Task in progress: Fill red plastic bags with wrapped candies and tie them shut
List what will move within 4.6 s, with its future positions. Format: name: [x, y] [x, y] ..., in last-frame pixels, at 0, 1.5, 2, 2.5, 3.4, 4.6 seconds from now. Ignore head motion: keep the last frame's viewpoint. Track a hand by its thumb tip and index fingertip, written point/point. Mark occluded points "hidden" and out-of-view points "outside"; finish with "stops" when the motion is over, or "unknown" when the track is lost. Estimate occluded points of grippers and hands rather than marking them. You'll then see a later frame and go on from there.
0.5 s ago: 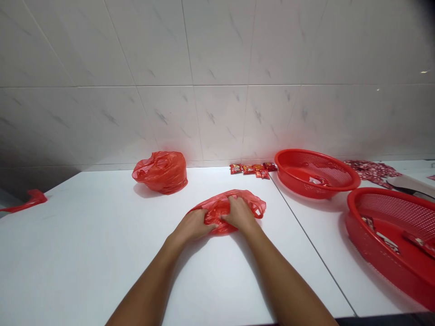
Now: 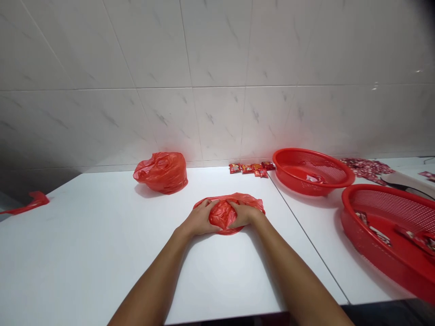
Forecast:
red plastic bag: [228, 213] [238, 224] [238, 223] [243, 223] [239, 216] [248, 243]
handful of wrapped candies: [374, 230] hidden hidden [377, 178] [241, 209] hidden
left hand: [220, 230]/[221, 202] [223, 236]/[229, 214] [224, 235]/[228, 214] [230, 237]/[233, 215] [221, 218]/[225, 208] [219, 186]/[212, 176]

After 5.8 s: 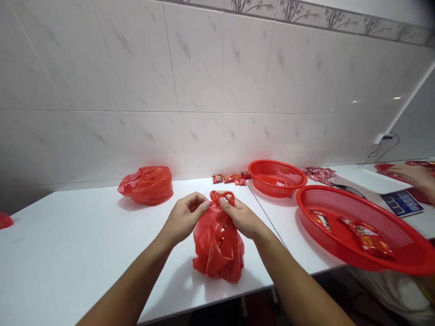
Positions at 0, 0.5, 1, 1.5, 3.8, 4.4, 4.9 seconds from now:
red plastic bag: [219, 244] [219, 254] [220, 248] [217, 243] [93, 227] stops
bundle of red plastic bags: [148, 185] [148, 185] [148, 185] [148, 185] [166, 204] [165, 197] [170, 233]
left hand: [214, 202]/[210, 207] [218, 220]/[222, 222] [219, 226]/[217, 225] [218, 216]/[215, 223] [170, 182]/[165, 182] [172, 155]/[170, 144] [161, 195]/[145, 200]
right hand: [218, 199]/[212, 202] [213, 211]/[205, 207] [221, 222]/[226, 236] [222, 224]/[216, 225] [243, 230]/[242, 235] [213, 229]/[223, 201] [196, 242]/[189, 235]

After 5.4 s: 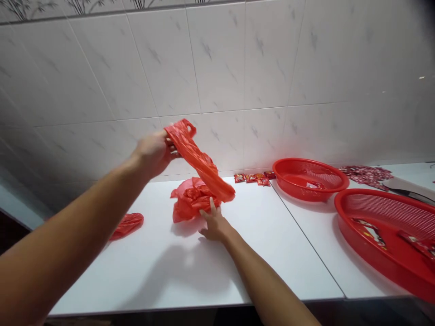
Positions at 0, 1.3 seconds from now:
bundle of red plastic bags: [192, 200] [181, 187]
red plastic bag: [202, 163] [224, 234]
left hand: [181, 133]/[190, 135] [214, 187]/[221, 173]
right hand: [202, 235]/[202, 215] [229, 228]/[226, 217]

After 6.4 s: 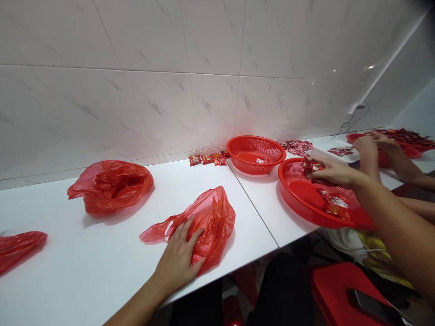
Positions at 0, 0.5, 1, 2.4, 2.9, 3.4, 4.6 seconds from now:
red plastic bag: [206, 225] [205, 234] [197, 233] [163, 251] [170, 249] [174, 260] [76, 284]
handful of wrapped candies: [312, 168] [174, 223] [196, 217] hidden hidden hidden hidden
left hand: [197, 254]/[202, 229] [200, 256]/[201, 231] [173, 224]/[173, 212] [157, 187]/[170, 181] [176, 221]/[167, 194] [169, 213]/[179, 210] [105, 243]/[110, 238]
right hand: [307, 173]/[302, 168] [187, 239]/[178, 224] [199, 220]/[198, 209] [165, 190]/[167, 209] [163, 197]/[176, 209] [186, 212]/[177, 216] [170, 215]/[175, 214]

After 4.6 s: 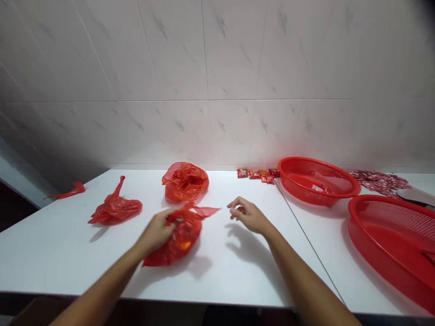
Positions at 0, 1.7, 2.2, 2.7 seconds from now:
bundle of red plastic bags: [186, 183] [216, 207] [232, 197] [234, 197]
red plastic bag: [177, 237] [150, 185] stops
left hand: [184, 217]/[185, 215] [224, 208]/[221, 198] [216, 176]/[215, 177] [234, 197]/[234, 198]
right hand: [228, 212]/[231, 212] [228, 222]/[235, 193] [248, 209]/[251, 193] [251, 203]/[252, 187]

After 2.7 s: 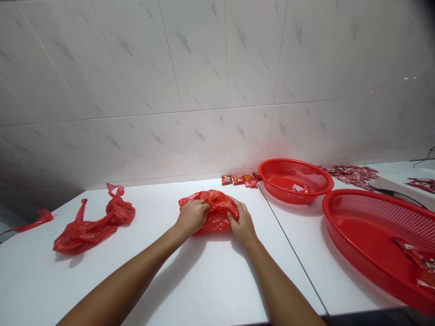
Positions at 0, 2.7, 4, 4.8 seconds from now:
bundle of red plastic bags: [211, 211] [176, 200] stops
red plastic bag: hidden [245, 262] [235, 260] [243, 240]
large red plastic colander: [384, 243] [384, 243] [245, 191] [329, 169]
small pile of wrapped candies: [418, 261] [418, 261] [254, 205] [240, 244]
left hand: [211, 211]/[212, 212] [222, 277]/[234, 246] [214, 262]/[223, 245] [218, 253]/[222, 250]
right hand: [230, 214]/[231, 197] outside [269, 235]/[266, 234] [325, 236]/[333, 225]

